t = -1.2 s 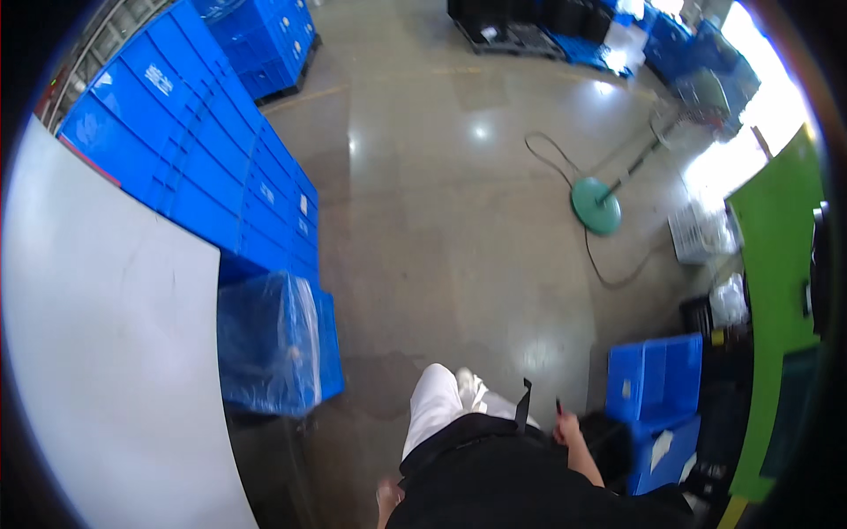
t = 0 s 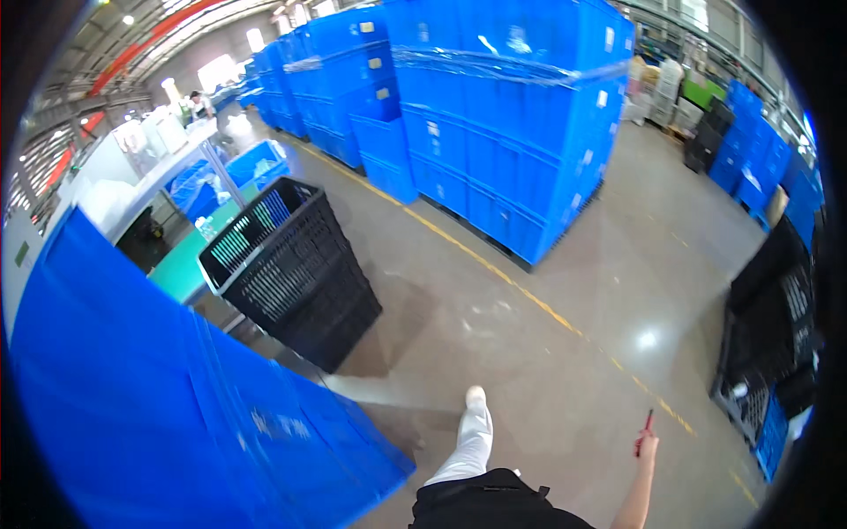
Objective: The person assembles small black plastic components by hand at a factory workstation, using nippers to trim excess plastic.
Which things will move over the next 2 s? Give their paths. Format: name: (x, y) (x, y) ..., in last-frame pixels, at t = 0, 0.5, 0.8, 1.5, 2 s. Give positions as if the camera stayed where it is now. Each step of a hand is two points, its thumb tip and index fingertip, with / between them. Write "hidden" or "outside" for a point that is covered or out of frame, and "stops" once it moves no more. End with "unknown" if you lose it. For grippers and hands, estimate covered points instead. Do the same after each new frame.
red utility knife: (646, 428) (514, 255) (454, 194) (363, 144) (284, 119)
left hand: (409, 476)/(406, 478) (364, 249)/(364, 249) (348, 246)/(349, 250) (275, 150)/(276, 153) (265, 155)/(266, 157)
right hand: (640, 432)/(636, 437) (528, 261)/(527, 262) (443, 189)/(442, 188) (364, 142)/(364, 143) (288, 120)/(288, 119)

